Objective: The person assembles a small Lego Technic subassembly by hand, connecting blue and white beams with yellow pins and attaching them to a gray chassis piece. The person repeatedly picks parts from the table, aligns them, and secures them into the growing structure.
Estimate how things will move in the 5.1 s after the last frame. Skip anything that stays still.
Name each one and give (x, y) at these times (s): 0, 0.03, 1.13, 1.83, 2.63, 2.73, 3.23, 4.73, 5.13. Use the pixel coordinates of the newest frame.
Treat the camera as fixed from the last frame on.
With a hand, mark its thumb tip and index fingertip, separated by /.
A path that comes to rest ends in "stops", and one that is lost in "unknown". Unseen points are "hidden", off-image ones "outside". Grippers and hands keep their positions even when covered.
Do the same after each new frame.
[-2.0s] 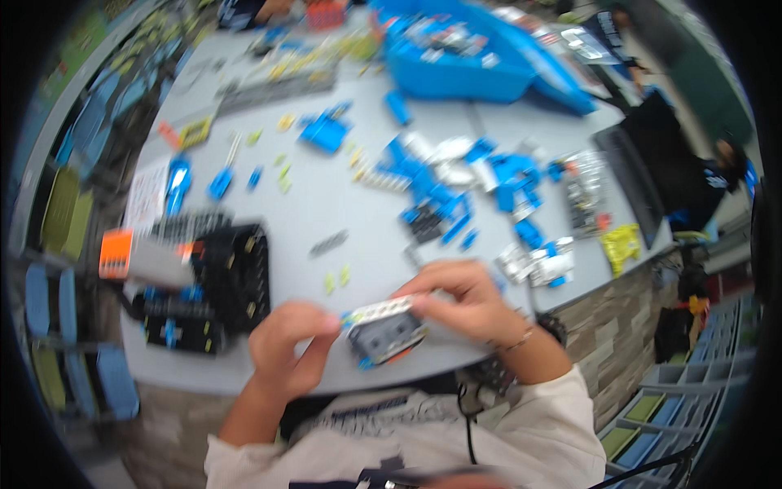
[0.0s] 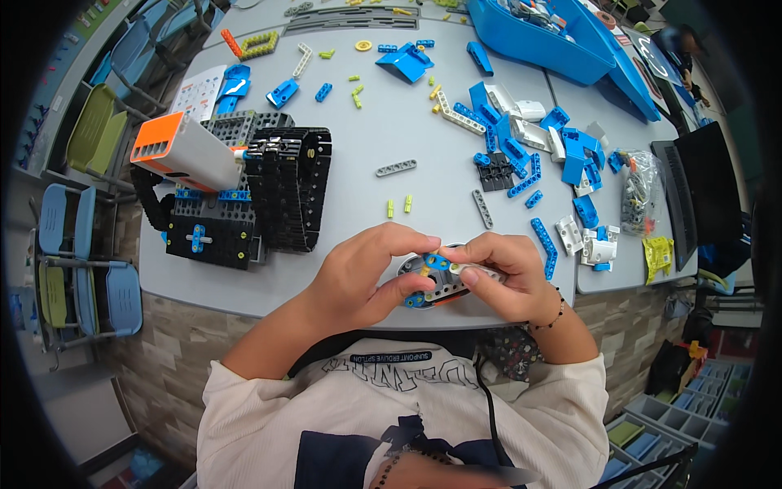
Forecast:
white beam with blue connector and yellow pin: (447, 263) (447, 263) (442, 253) (416, 218) (389, 209) (386, 210) (396, 231) (404, 266) (408, 265)
yellow axle pin: (435, 92) (435, 92) (435, 92) (438, 125) (442, 191) (445, 210) (444, 221) (455, 253) (456, 250)
left hand: (433, 286)/(431, 241) (433, 288)/(431, 243) (428, 273)/(435, 249) (409, 239)/(410, 212) (378, 228)/(401, 180) (373, 227)/(401, 182) (383, 251)/(405, 207) (388, 280)/(424, 245) (392, 278)/(426, 246)
right hand: (462, 271)/(442, 253) (462, 273)/(443, 255) (447, 261)/(452, 237) (434, 88)/(442, 88) (444, 195)/(439, 164) (443, 219)/(441, 181) (445, 231)/(431, 191) (449, 288)/(446, 243) (448, 287)/(451, 253)

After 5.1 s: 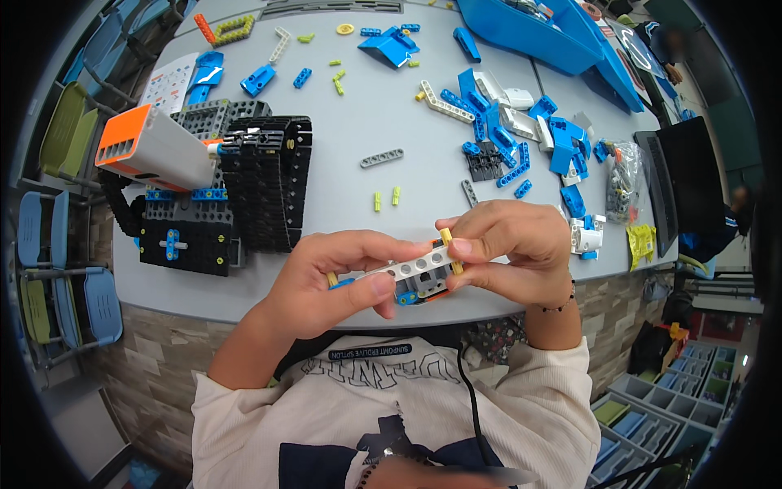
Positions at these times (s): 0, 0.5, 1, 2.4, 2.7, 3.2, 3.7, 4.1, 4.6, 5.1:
white beam with blue connector and yellow pin: (403, 269) (439, 244) (438, 265) (436, 293) (435, 291) (434, 291) (428, 270) (420, 256) (419, 249) (415, 248)
yellow axle pin: (452, 251) (487, 223) (478, 249) (471, 271) (470, 271) (469, 271) (471, 261) (460, 250) (455, 245) (456, 245)
left hand: (387, 284)/(421, 248) (405, 272)/(414, 240) (396, 292)/(398, 269) (384, 321)/(385, 317) (383, 319)/(382, 318) (381, 320)/(373, 311) (380, 285)/(377, 275) (376, 274)/(380, 257) (381, 286)/(390, 249) (377, 307)/(379, 278)
right hand: (445, 289)/(449, 255) (474, 245)/(470, 223) (474, 263)/(468, 243) (481, 286)/(481, 276) (477, 284)/(478, 273) (480, 279)/(473, 267) (474, 265)/(469, 254) (468, 254)/(463, 240) (464, 251)/(457, 238) (473, 273)/(472, 257)

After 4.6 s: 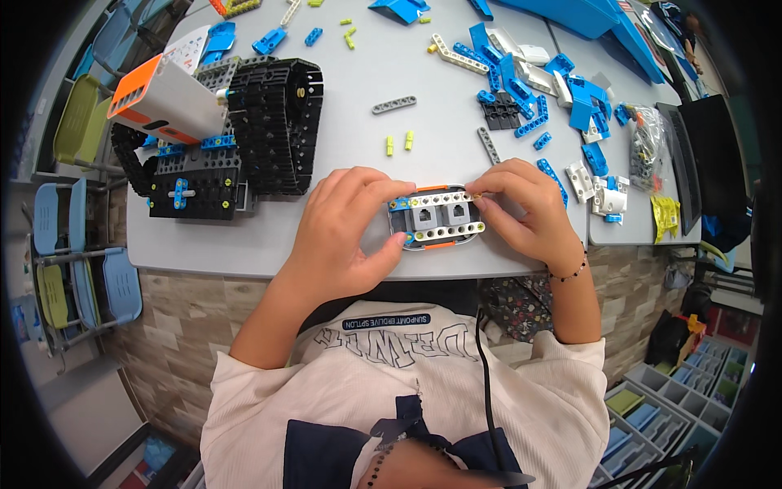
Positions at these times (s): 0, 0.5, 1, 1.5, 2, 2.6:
white beam with blue connector and green pins: (442, 232) (442, 232) (434, 234) (426, 232) (429, 229) (433, 231)
left hand: (393, 237)/(403, 196) (389, 260)/(390, 226) (392, 247)/(393, 230) (384, 245)/(383, 228) (385, 241)/(382, 226) (396, 242)/(392, 230)
right hand: (482, 203)/(474, 189) (492, 226)/(490, 207) (470, 239)/(473, 221) (467, 238)/(468, 223) (467, 234)/(471, 221) (471, 232)/(475, 218)

